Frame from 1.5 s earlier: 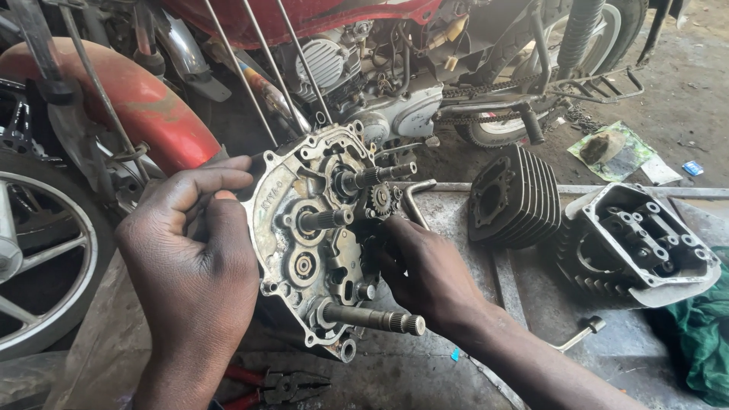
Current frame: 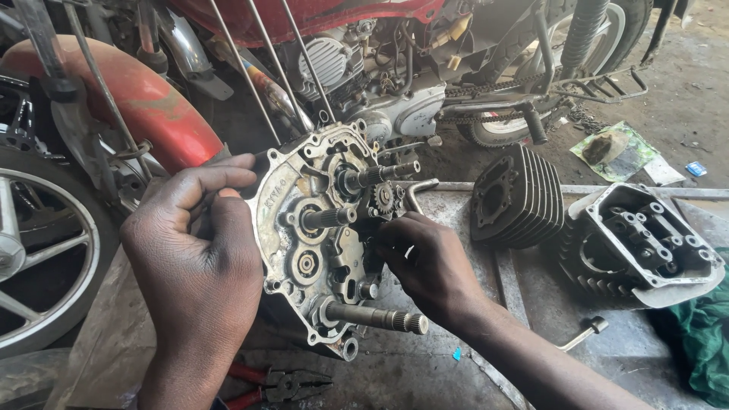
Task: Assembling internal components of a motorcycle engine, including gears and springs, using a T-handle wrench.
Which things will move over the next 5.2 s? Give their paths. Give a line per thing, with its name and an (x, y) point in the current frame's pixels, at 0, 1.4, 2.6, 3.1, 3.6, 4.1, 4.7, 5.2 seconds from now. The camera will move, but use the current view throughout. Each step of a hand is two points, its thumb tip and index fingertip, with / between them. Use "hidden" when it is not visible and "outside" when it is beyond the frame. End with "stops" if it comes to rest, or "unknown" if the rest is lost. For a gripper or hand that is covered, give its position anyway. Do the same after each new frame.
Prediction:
left hand: (222, 204)/(256, 186) (224, 203)/(256, 184) (344, 228)/(354, 201) stops
right hand: (380, 249)/(378, 251) (374, 250)/(382, 256) (377, 244)/(391, 254) (384, 250)/(395, 260) (384, 250)/(386, 251) (381, 243)/(384, 252) (383, 254)/(382, 253) (377, 245)/(392, 250)

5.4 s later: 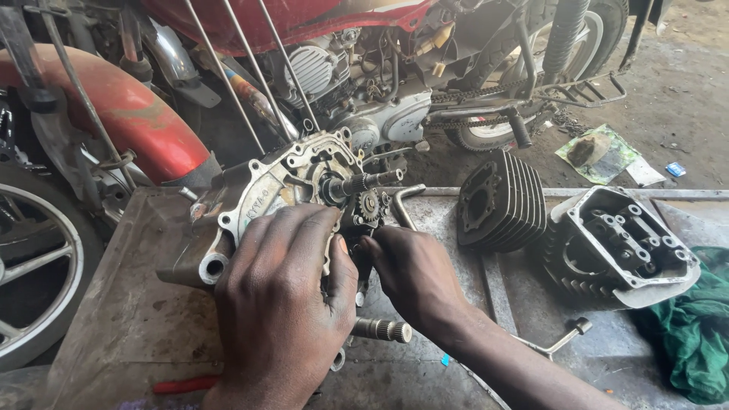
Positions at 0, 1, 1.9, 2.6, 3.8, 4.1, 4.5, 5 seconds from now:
left hand: (334, 239)/(336, 214) (331, 251)/(337, 213) (326, 257)/(335, 211) (327, 257)/(337, 213) (330, 249)/(336, 215) stops
right hand: (365, 243)/(388, 266) (362, 242)/(381, 268) (362, 242)/(377, 270) (368, 257)/(374, 259) (364, 243)/(364, 257) (362, 256)/(369, 252) (364, 250)/(371, 258) (369, 258)/(368, 255)

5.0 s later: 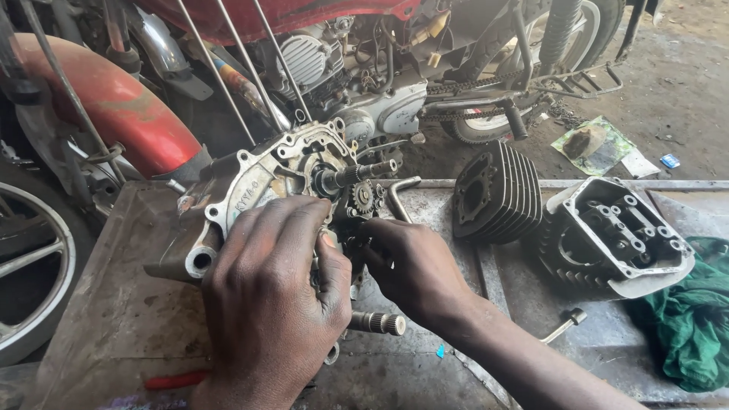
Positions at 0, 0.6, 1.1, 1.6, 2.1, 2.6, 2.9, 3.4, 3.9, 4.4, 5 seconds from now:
right hand: (362, 251)/(361, 248) (358, 244)/(374, 260) (370, 255)/(363, 252) (363, 249)/(365, 250) (346, 275)/(354, 275) (338, 276)/(350, 280) (340, 272)/(348, 278) (341, 276)/(351, 277) (340, 273)/(351, 274) (335, 259)/(349, 268) (342, 255)/(367, 233)

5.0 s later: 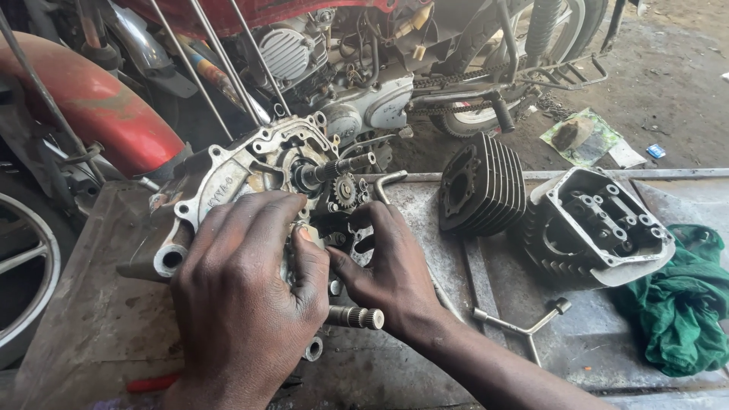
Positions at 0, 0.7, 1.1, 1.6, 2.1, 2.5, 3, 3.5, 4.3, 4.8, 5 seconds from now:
left hand: (296, 234)/(302, 200) (303, 235)/(304, 204) (286, 233)/(305, 201) (289, 233)/(305, 203) (308, 233)/(311, 198) (288, 232)/(304, 200) (259, 232)/(295, 208) (259, 228)/(292, 206) (273, 233)/(299, 211) (273, 236)/(298, 211) (274, 240)/(299, 213)
right hand: (324, 251)/(350, 227) (323, 242)/(351, 220) (321, 242)/(357, 235) (328, 243)/(356, 234) (330, 237)/(338, 213) (326, 237)/(348, 221) (327, 250)/(346, 241) (323, 256)/(346, 243) (325, 252)/(344, 239) (318, 250)/(344, 255) (322, 250)/(345, 255)

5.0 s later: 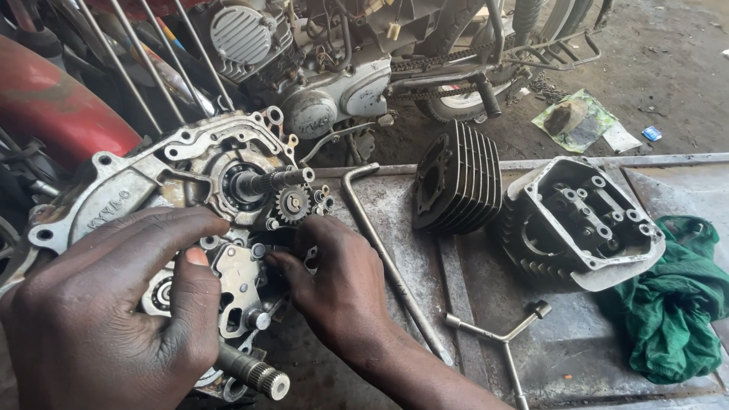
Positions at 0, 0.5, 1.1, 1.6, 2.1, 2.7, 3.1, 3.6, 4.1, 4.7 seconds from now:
silver engine crankcase with shafts and studs: (185, 241) (183, 243) (183, 244) (173, 246) (177, 245) (175, 243) (173, 246) stops
Y-shaped three-way socket wrench: (506, 338) (506, 338) (506, 338) (506, 338) (506, 343) (467, 320) (390, 290) (352, 284) (357, 268) (347, 260)
left hand: (185, 254)/(218, 220) (180, 251)/(221, 221) (190, 255)/(225, 220) (185, 255)/(224, 228) (191, 258)/(227, 228) (197, 264)/(228, 224) (194, 263)/(224, 226) (186, 260)/(222, 222) (188, 258)/(224, 221) (192, 255)/(223, 223)
right hand: (270, 255)/(298, 259) (270, 257)/(293, 256) (280, 263)/(296, 265) (304, 282)/(309, 281) (450, 310)/(474, 315) (430, 268)/(448, 280) (332, 242)/(336, 228) (342, 262)/(315, 221) (375, 294)/(304, 249) (328, 276)/(308, 257)

